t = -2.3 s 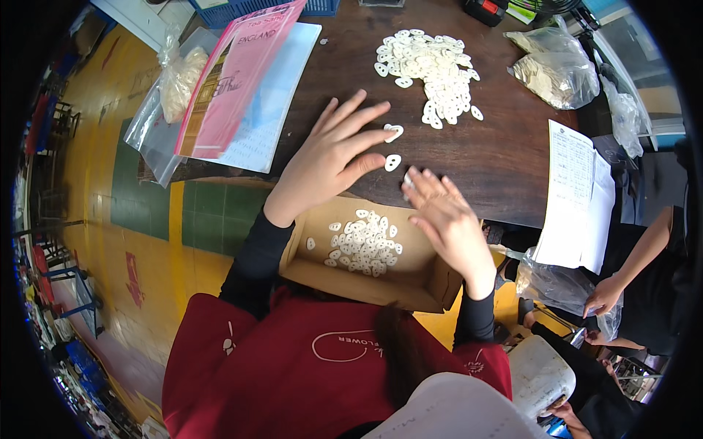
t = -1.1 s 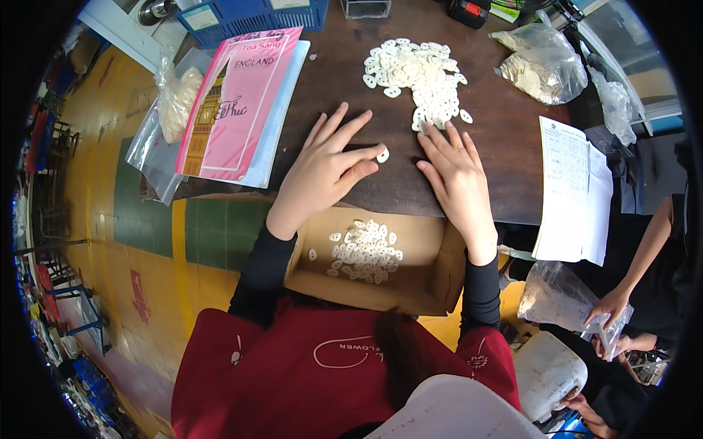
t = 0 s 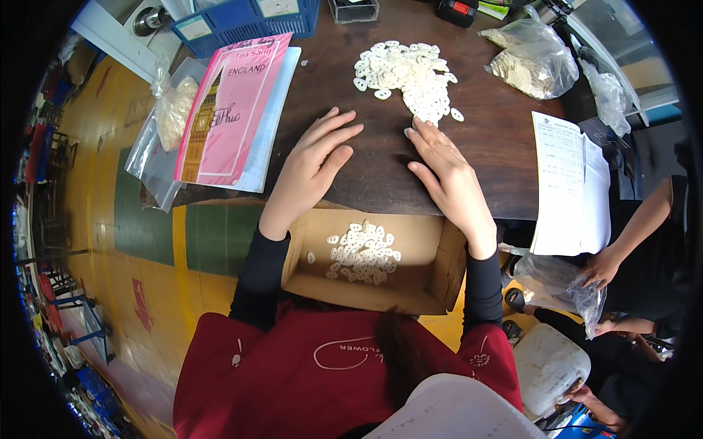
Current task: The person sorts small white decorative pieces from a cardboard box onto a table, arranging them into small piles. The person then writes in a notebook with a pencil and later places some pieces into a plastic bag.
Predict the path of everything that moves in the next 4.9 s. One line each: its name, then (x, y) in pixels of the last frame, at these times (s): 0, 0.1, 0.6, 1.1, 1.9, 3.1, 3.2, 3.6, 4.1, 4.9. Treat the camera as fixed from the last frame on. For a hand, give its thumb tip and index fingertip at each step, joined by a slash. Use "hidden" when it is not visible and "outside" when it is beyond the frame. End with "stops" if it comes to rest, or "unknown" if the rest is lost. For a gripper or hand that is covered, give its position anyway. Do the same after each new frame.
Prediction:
left hand: (352, 148)/(357, 129) (350, 148)/(357, 129) (386, 137)/(391, 110) (405, 163)/(418, 135) (388, 171)/(402, 142) (372, 139)/(377, 123) (377, 145)/(380, 125) (358, 128)/(371, 116) (361, 132)/(380, 129) (401, 153)/(401, 123)
right hand: (410, 168)/(412, 133) (404, 164)/(408, 131) (383, 212)/(379, 178) (426, 193)/(427, 159) (423, 178)/(420, 148) (397, 204)/(389, 170) (397, 232)/(386, 200) (384, 174)/(385, 137) (399, 212)/(392, 176) (422, 236)/(414, 207)

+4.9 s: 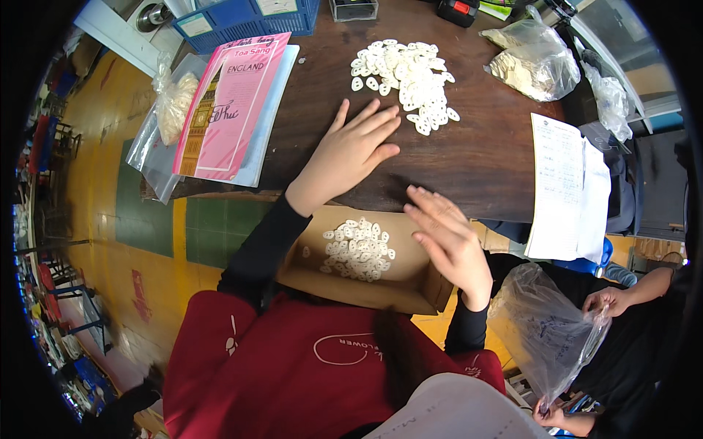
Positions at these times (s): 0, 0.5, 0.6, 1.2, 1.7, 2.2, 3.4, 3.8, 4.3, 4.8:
left hand: (395, 151)/(397, 122) (378, 107)/(378, 85) (388, 118)/(387, 87) (361, 157)/(368, 128) (406, 163)/(413, 140) (382, 141)/(391, 120) (379, 168)/(392, 148) (381, 159)/(392, 140) (376, 151)/(382, 133) (357, 129)/(363, 121)
right hand: (413, 235)/(406, 206) (374, 223)/(364, 188) (380, 252)/(368, 219) (381, 187)/(380, 149) (405, 259)/(395, 227) (367, 235)/(358, 198) (415, 202)/(417, 166) (386, 249)/(371, 215) (392, 236)/(372, 207) (392, 240)/(370, 215)

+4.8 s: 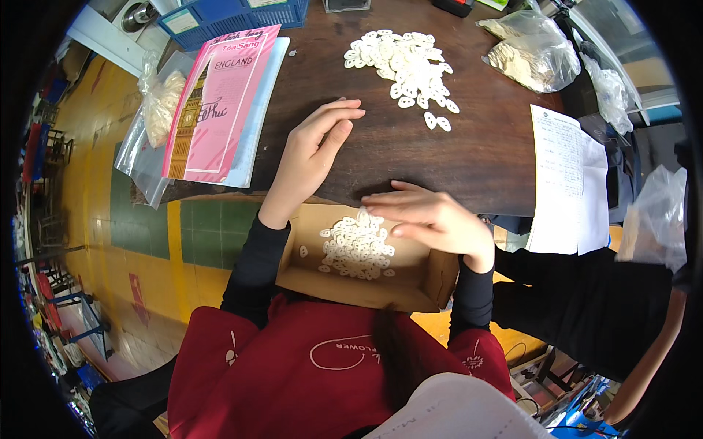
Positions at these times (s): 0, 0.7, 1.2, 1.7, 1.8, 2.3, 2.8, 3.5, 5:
left hand: (352, 123)/(358, 115) (407, 132)/(413, 99) (374, 149)/(382, 127) (401, 152)/(398, 131) (399, 140)/(396, 118) (370, 96)/(372, 79) (360, 79)/(363, 65) (347, 90)/(357, 93) (358, 142)/(366, 124)
right hand: (391, 238)/(367, 213) (396, 267)/(375, 237) (400, 175)/(396, 144) (397, 258)/(375, 235) (410, 265)/(385, 244) (378, 187)/(378, 140) (351, 220)/(335, 165) (359, 174)/(360, 132) (393, 212)/(379, 174)

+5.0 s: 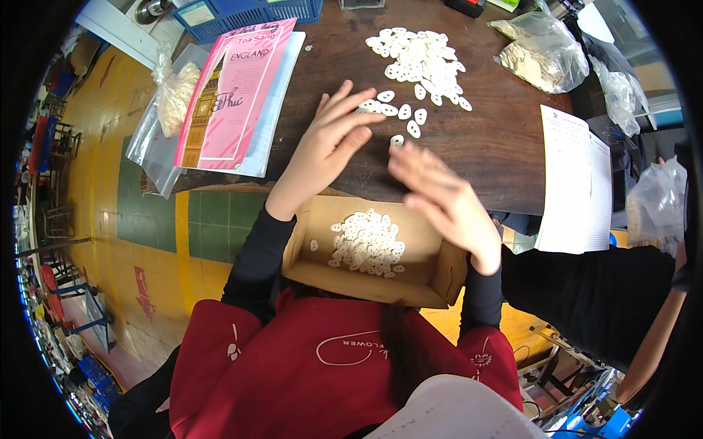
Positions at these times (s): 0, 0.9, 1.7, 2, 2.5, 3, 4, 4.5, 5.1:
white oval two-hole piece: hidden (385, 96) (385, 96) (385, 96) (385, 96) (363, 123) hidden hidden hidden
white oval two-hole piece: hidden hidden hidden hidden hidden hidden (414, 150) (396, 198) hidden
left hand: (373, 135)/(381, 119) (368, 134)/(367, 122) (354, 119)/(355, 112) (319, 103)/(328, 96) (325, 107)/(335, 102) (324, 107)/(334, 102) (392, 161)/(406, 138) (367, 125)/(373, 112) (335, 104)/(350, 101)
right hand: (407, 205)/(393, 168) (411, 194)/(401, 157) (399, 232)/(385, 205) (365, 165)/(359, 128) (405, 189)/(391, 148) (368, 167)/(365, 132) (447, 225)/(443, 193) (406, 247)/(394, 208) (396, 243)/(369, 206)

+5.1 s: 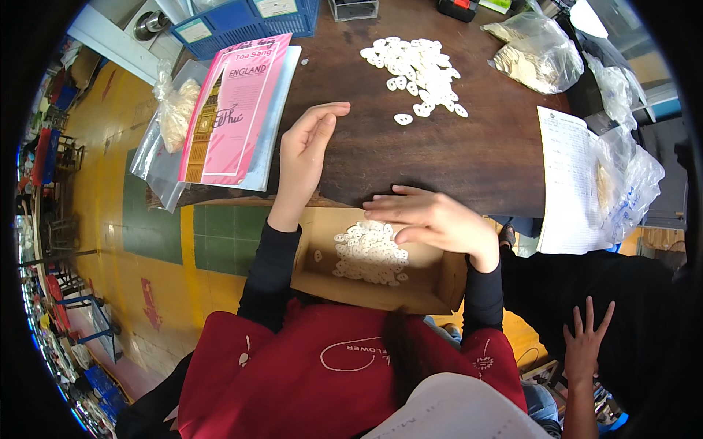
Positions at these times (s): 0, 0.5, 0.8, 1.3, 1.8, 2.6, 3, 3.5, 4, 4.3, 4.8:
white oval two-hole piece: (403, 119) (379, 169) (384, 177) hidden hidden hidden hidden hidden hidden hidden hidden
left hand: (332, 117)/(347, 113) (335, 117)/(348, 113) (360, 133)/(365, 113) (375, 141)/(373, 111) (358, 127)/(360, 111) (391, 168)/(396, 142) (374, 146)/(377, 130) (365, 136)/(368, 127) (367, 138)/(370, 129) (364, 137)/(369, 130) (330, 122)/(347, 121)
right hand: (397, 252)/(370, 216) (388, 209)/(385, 167) (394, 217)/(389, 173) (383, 263)/(378, 231) (416, 113)/(423, 79) (414, 208)/(414, 161) (397, 151)/(402, 112) (376, 149)/(387, 108) (433, 206)/(444, 162) (421, 218)/(430, 166) (398, 222)/(400, 168)

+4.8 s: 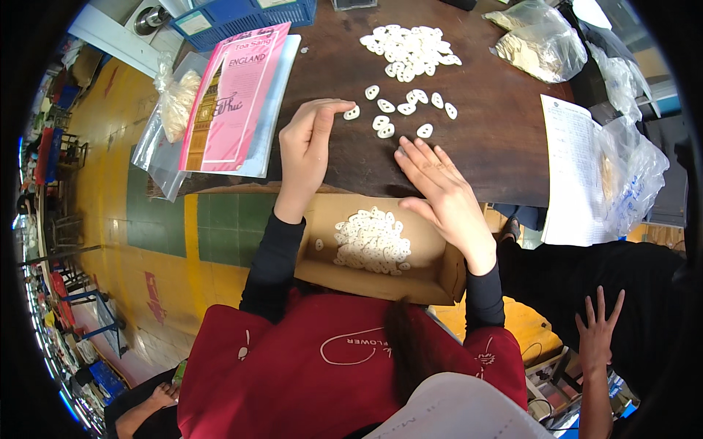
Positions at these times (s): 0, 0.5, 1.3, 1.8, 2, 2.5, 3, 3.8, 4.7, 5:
white oval two-hole piece: (351, 112) (351, 113) (351, 112) (351, 112) (351, 112) (349, 150) hidden hidden hidden hidden
white oval two-hole piece: (425, 131) (425, 131) (425, 131) (398, 164) hidden hidden hidden hidden hidden hidden
left hand: (329, 107)/(347, 107) (340, 104)/(354, 106) (310, 97)/(339, 108) (308, 96)/(341, 110) (303, 97)/(338, 109) (293, 99)/(331, 108) (292, 100)/(330, 109) (294, 100)/(330, 111) (302, 95)/(338, 109) (302, 94)/(339, 111)
right hand: (399, 209)/(400, 154) (386, 222)/(375, 167) (401, 261)/(385, 217) (405, 231)/(401, 172) (392, 267)/(372, 208) (362, 202)/(351, 154) (397, 134)/(404, 96) (430, 136)/(436, 100) (389, 151)/(387, 112) (415, 165)/(413, 122)

